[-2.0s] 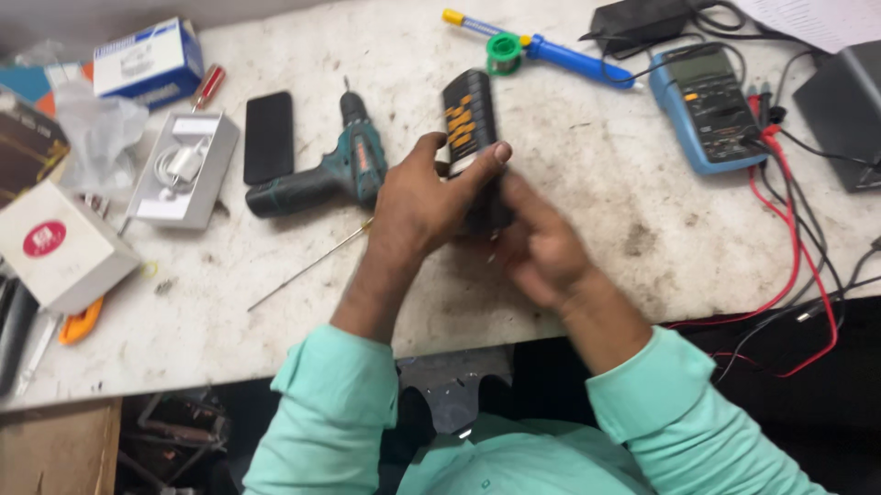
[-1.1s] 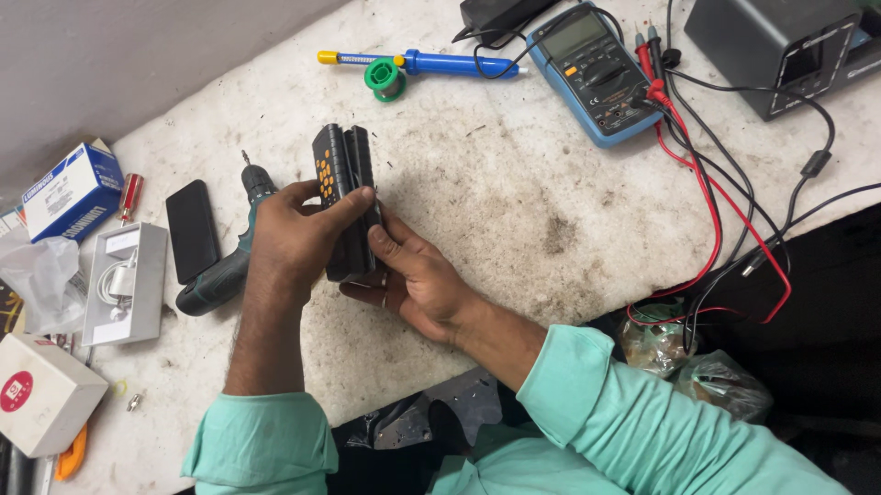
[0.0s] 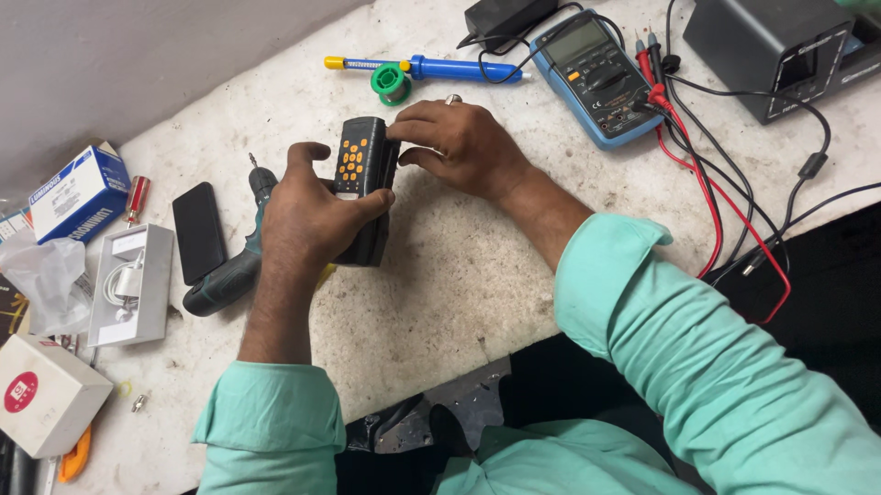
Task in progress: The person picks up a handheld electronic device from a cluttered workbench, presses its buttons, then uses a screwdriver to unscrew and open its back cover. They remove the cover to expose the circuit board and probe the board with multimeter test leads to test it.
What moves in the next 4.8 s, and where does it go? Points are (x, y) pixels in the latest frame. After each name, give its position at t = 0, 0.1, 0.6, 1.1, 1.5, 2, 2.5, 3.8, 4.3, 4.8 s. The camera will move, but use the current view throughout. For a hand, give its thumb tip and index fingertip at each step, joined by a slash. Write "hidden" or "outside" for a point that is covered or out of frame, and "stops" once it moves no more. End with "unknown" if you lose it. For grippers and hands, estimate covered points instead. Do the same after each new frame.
handheld device body with orange buttons and blue circuit board: (361, 188) (362, 189) (360, 186) (380, 235) (446, 273) (457, 287) (452, 291) (439, 299) (445, 312) (447, 297)
black back cover with speaker: (387, 182) (388, 182) (386, 175) (398, 240) (451, 282) (454, 281) (449, 284) (436, 291) (437, 279) (437, 261)
left hand: (389, 203)/(319, 156) (388, 205)/(318, 154) (383, 201)/(318, 154) (349, 211)/(417, 231) (421, 342)/(386, 272) (422, 333)/(378, 298) (421, 332)/(392, 303) (415, 344)/(352, 297) (397, 316)/(345, 279) (382, 286)/(370, 267)
right hand: (405, 163)/(393, 134) (404, 163)/(394, 136) (408, 145)/(395, 126) (416, 230)/(392, 147) (469, 277)/(477, 224) (487, 322)/(452, 239) (473, 317)/(438, 254) (493, 307)/(460, 220) (492, 306)/(459, 222) (493, 308)/(464, 213)

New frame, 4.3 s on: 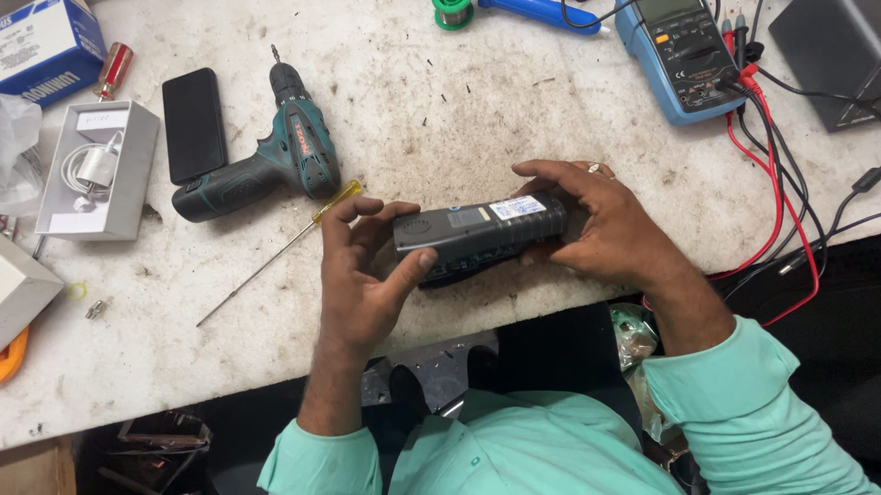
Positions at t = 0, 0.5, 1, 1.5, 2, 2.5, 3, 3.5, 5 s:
handheld device body with orange buttons and blue circuit board: (482, 261) (480, 248) (491, 259) (490, 260) (490, 259) (491, 258) (493, 255) (482, 245) (464, 266)
black back cover with speaker: (479, 226) (484, 206) (493, 222) (494, 219) (496, 218) (498, 216) (499, 216) (440, 151) (513, 138)
left hand: (431, 257)/(379, 207) (429, 219)/(407, 199) (443, 243)/(416, 217) (457, 257)/(422, 218) (467, 258)/(436, 209) (469, 257)/(439, 211) (470, 259)/(439, 211) (364, 178)/(389, 197) (460, 194)/(467, 178)
right hand: (526, 265)/(514, 169) (526, 267)/(520, 161) (559, 252)/(569, 235) (546, 254)/(549, 238) (545, 249)/(547, 232) (541, 251)/(541, 231) (547, 237)/(546, 227) (524, 257)/(538, 212) (507, 291)/(516, 230)

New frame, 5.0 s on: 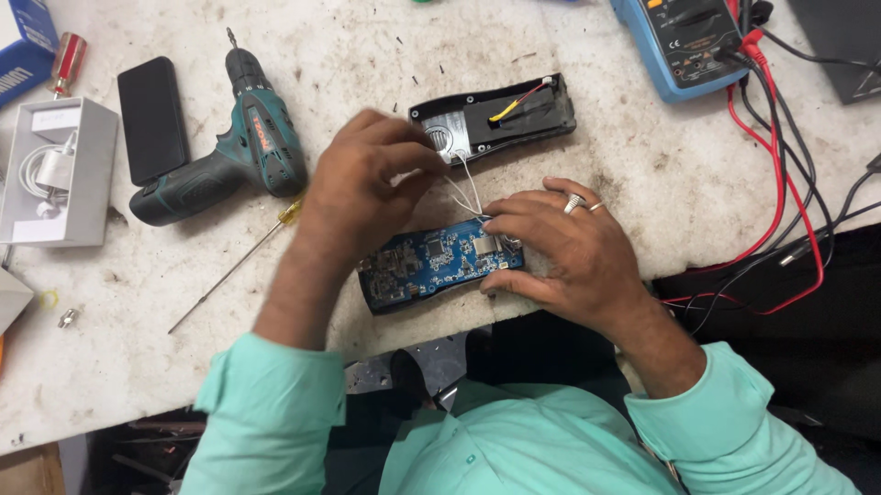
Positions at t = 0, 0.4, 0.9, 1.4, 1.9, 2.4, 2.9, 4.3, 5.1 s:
blue digital multimeter: (680, 32) (680, 32) (680, 32) (680, 32) (680, 32) (680, 32) (680, 32) (653, 86) (638, 76)
red test probe: (732, 14) (732, 14) (732, 14) (732, 14) (732, 14) (732, 14) hidden hidden (696, 67)
black test probe: (745, 14) (745, 14) (745, 14) (745, 14) (745, 14) hidden hidden hidden (708, 60)
left hand: (434, 186)/(440, 169) (341, 247)/(348, 209) (334, 304)/(327, 285) (340, 280)/(334, 266) (347, 271)/(340, 261) unknown
right hand: (485, 290)/(493, 226) (484, 300)/(494, 223) (629, 253)/(655, 229) outside outside outside outside (580, 136)/(664, 45) (704, 95)/(729, 95)

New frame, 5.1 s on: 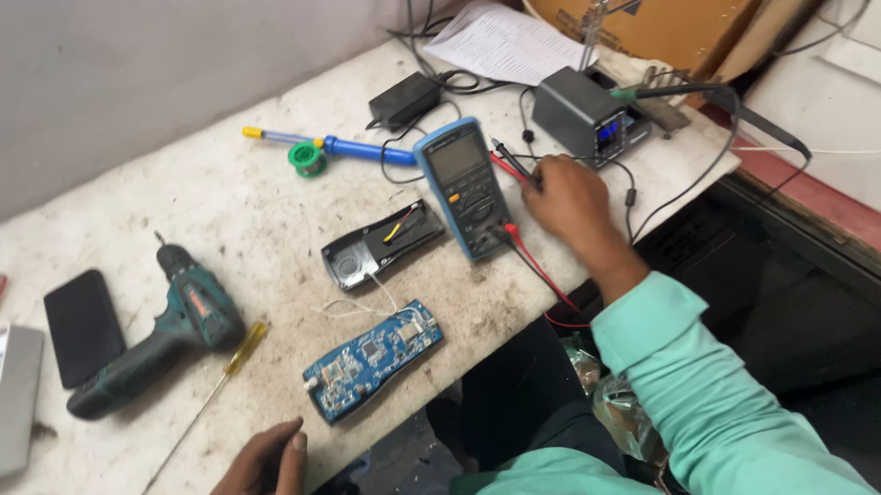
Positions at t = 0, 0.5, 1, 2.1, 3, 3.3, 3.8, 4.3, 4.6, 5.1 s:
red test probe: (513, 172) (554, 329) outside outside (389, 477) (331, 484) (365, 428) (321, 434) (320, 448) (329, 450)
black test probe: (519, 166) (585, 320) outside (263, 489) (524, 381) (540, 287) (514, 277) (500, 287) (497, 291) (486, 298)
left hand: (300, 436)/(295, 425) (395, 476)/(387, 450) outside/(341, 462) (277, 484)/(273, 443) (440, 461)/(414, 423) (353, 451)/(349, 398) (403, 408)/(378, 375) (352, 397)/(342, 378) (356, 416)/(349, 391) (366, 419)/(357, 398)
right hand: (524, 187)/(540, 183) (586, 347)/(582, 326) (489, 241)/(488, 225) (493, 160)/(482, 152) (487, 370)/(477, 330) (497, 291)/(490, 284) (476, 303)/(465, 291) (458, 314)/(449, 301) (458, 312)/(452, 304) (452, 317)/(447, 310)

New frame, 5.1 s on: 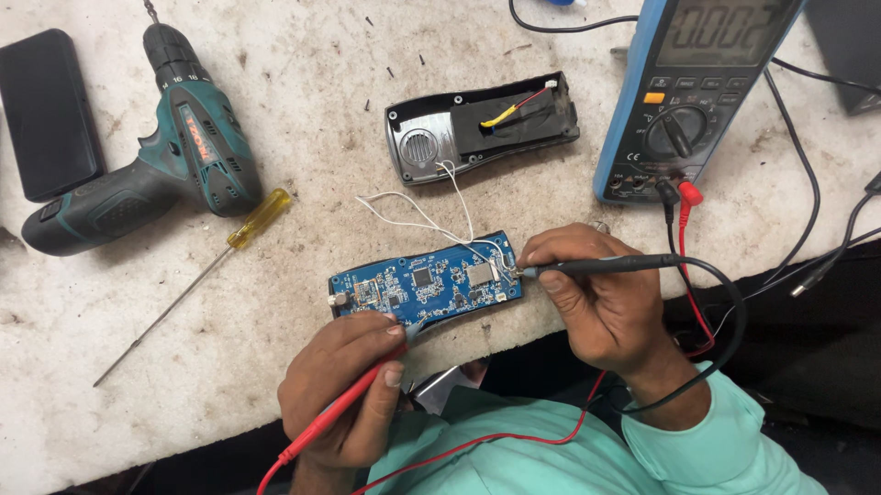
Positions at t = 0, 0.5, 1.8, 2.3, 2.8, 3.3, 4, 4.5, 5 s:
red test probe: (347, 399) (354, 392) (356, 394) (421, 418) (455, 368) (451, 364) (434, 415) (358, 401) (400, 372)
black test probe: (603, 265) (600, 268) (596, 274) (594, 273) (589, 276) (583, 277) (584, 277) (590, 279) (561, 290)
left hand: (396, 361)/(392, 334) (400, 356)/(396, 330) (401, 360)/(394, 352) (461, 359)/(454, 342) (493, 330)/(485, 316) (492, 327)/(488, 315) (475, 363)/(469, 349) (398, 355)/(390, 343) (437, 325)/(429, 311)
right hand: (541, 270)/(539, 259) (540, 269)/(537, 259) (536, 272)/(535, 261) (535, 272)/(533, 258) (530, 276)/(532, 261) (528, 278)/(531, 263) (527, 278)/(531, 263) (530, 278)/(535, 263) (498, 290)/(496, 264)

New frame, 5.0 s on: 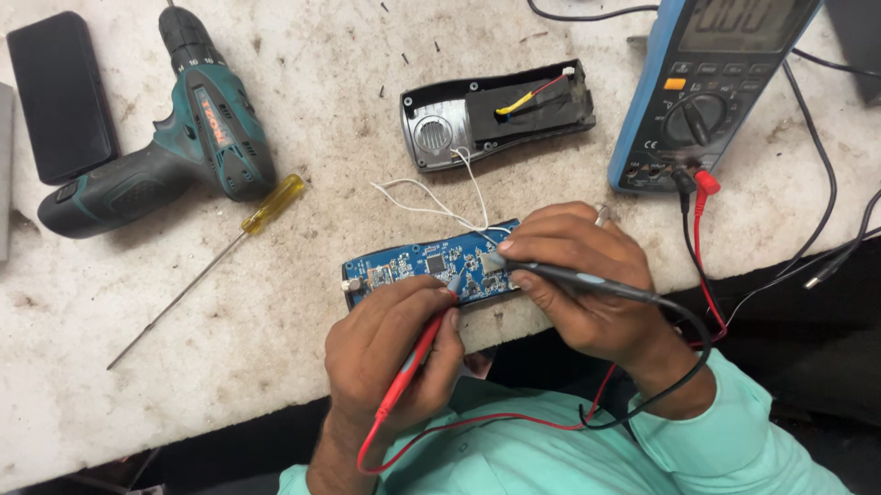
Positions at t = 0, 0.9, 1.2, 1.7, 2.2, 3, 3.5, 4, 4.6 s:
red test probe: (414, 357) (419, 350) (414, 355) (413, 355) (395, 370) (401, 342) (401, 344) (408, 366) (413, 361)
black test probe: (575, 278) (554, 281) (554, 284) (552, 283) (726, 266) (724, 132) (745, 109) (636, 291) (597, 264)
left hand: (450, 312)/(444, 297) (451, 308)/(444, 291) (449, 308)/(443, 290) (447, 307)/(442, 290) (442, 314)/(436, 282) (441, 313)/(434, 280) (441, 313)/(434, 278) (448, 336)/(434, 284) (445, 325)/(441, 290)
right hand: (511, 278)/(511, 251) (499, 278)/(497, 253) (496, 280)/(499, 255) (496, 281)/(498, 256) (682, 191)/(705, 165) (675, 106)/(755, 79) (664, 89)/(789, 55) (577, 275)/(541, 256) (540, 266)/(538, 243)

